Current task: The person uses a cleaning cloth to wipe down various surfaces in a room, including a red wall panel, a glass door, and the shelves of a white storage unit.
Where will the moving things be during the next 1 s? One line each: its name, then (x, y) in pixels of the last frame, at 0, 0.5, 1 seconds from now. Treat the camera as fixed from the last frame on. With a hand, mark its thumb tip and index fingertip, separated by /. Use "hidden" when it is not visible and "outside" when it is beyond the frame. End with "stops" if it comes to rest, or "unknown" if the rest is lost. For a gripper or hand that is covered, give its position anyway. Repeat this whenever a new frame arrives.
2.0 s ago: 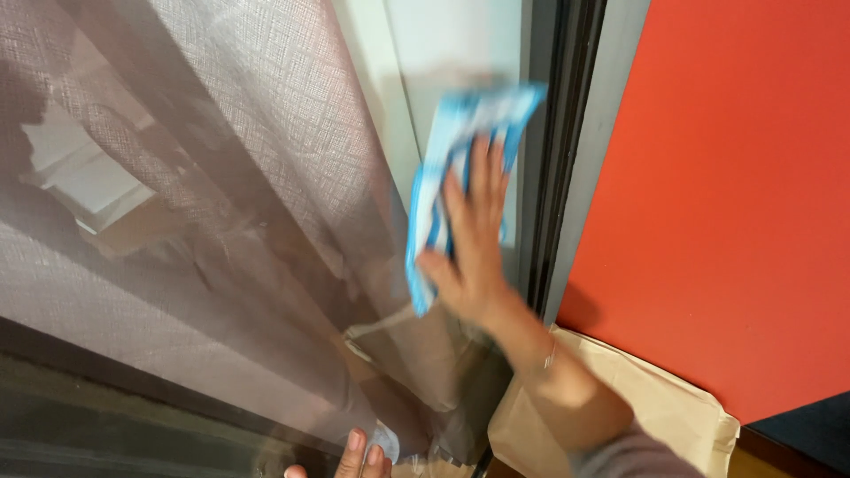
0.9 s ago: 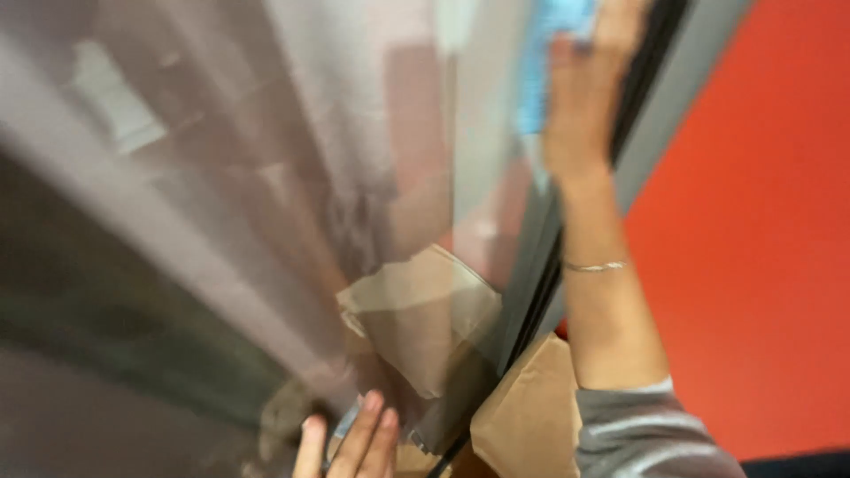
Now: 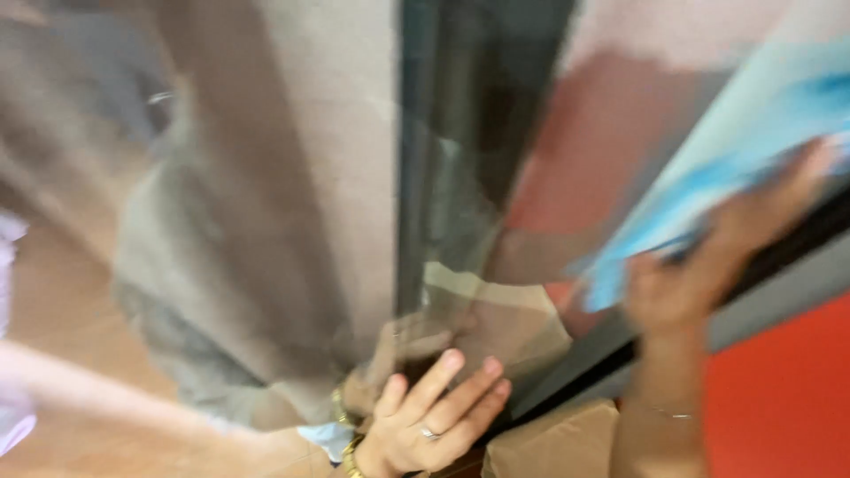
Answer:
blue and white striped cleaning cloth: (711, 199) (584, 342) (550, 312)
left hand: (488, 395)/(507, 387) (497, 385)/(509, 381) (499, 457)/(515, 421)
right hand: (637, 258)/(785, 179) (596, 351)/(626, 338) (488, 358)/(497, 356)

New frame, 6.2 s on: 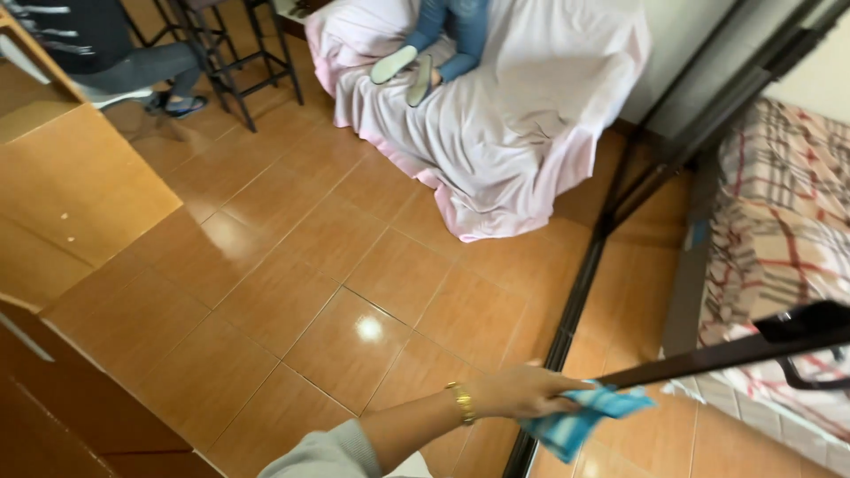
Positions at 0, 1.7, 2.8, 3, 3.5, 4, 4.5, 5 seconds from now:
blue and white striped cleaning cloth: (582, 414) (214, 221) outside outside outside outside outside outside
left hand: (580, 407)/(598, 387) (206, 217)/(206, 212) outside outside outside outside outside outside

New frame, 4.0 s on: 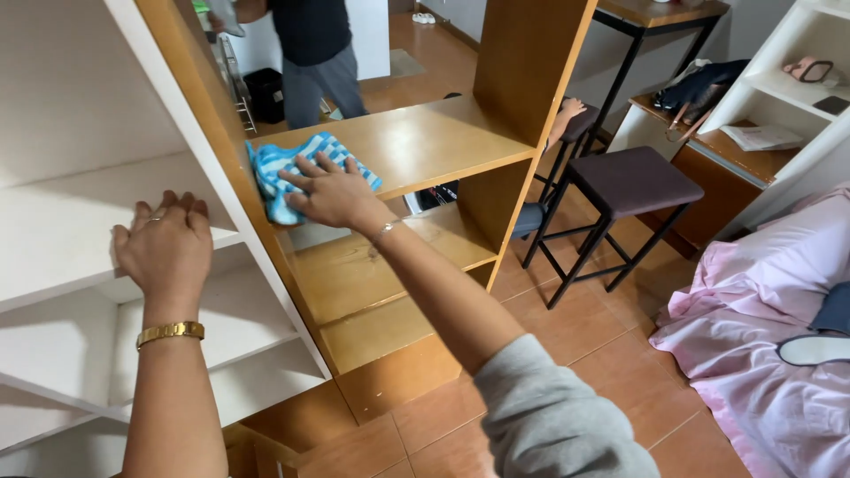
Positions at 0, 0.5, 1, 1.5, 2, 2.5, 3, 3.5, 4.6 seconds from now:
blue and white striped cleaning cloth: (305, 177) (450, 130) (398, 155) (355, 155) (483, 134) (332, 172) (458, 121) (387, 169) (474, 127)
left hand: (194, 209)/(200, 202) (171, 215)/(186, 202) (189, 209)/(192, 204) stops
right hand: (290, 192)/(283, 167) (429, 141)/(427, 121) (399, 174)/(391, 163) (351, 176)/(342, 153) (473, 142)/(474, 129) (321, 192)/(306, 167) (440, 135)/(433, 125) (379, 181)/(372, 164) (455, 135)/(451, 127)

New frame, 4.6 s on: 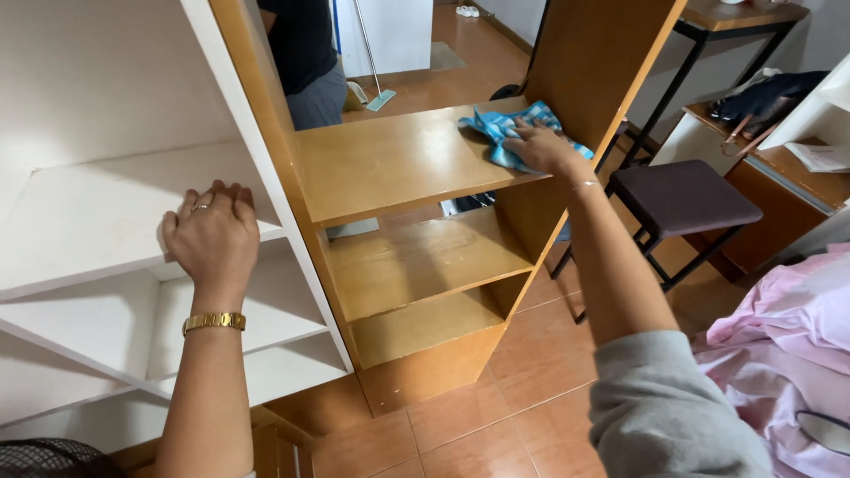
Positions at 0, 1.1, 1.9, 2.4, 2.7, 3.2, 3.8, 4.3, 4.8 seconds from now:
blue and white striped cleaning cloth: (522, 135) (459, 176) (431, 179) (319, 201) (229, 112) (253, 146) (227, 55) outside (253, 161)
left hand: (239, 198)/(232, 194) (237, 193)/(232, 192) (232, 191)/(226, 187) (238, 191)/(226, 190) (239, 189)/(229, 193) (243, 188)/(228, 188) (223, 195)/(222, 212) (222, 193)/(220, 212) (237, 196)/(229, 193)
right hand: (502, 143)/(498, 133) (439, 191)/(445, 171) (410, 188)/(416, 171) (308, 191)/(310, 187) (231, 150)/(233, 104) (248, 170)/(251, 125) (221, 110)/(178, 55) (101, 16)/outside (252, 207)/(206, 172)

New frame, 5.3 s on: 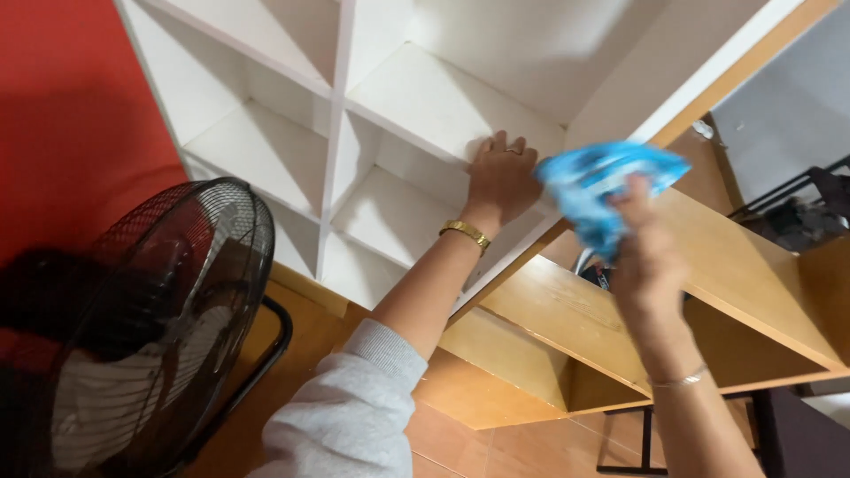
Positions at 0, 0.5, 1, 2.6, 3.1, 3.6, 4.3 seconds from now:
blue and white striped cleaning cloth: (604, 186) (476, 159) (478, 140) (743, 322) (732, 475) outside outside
left hand: (555, 163)/(533, 165) (522, 131)/(497, 78) (512, 132)/(499, 106) (753, 306)/(753, 298) unknown
right hand: (633, 232)/(618, 195) (566, 157)/(570, 120) (656, 234)/(663, 223) outside unknown

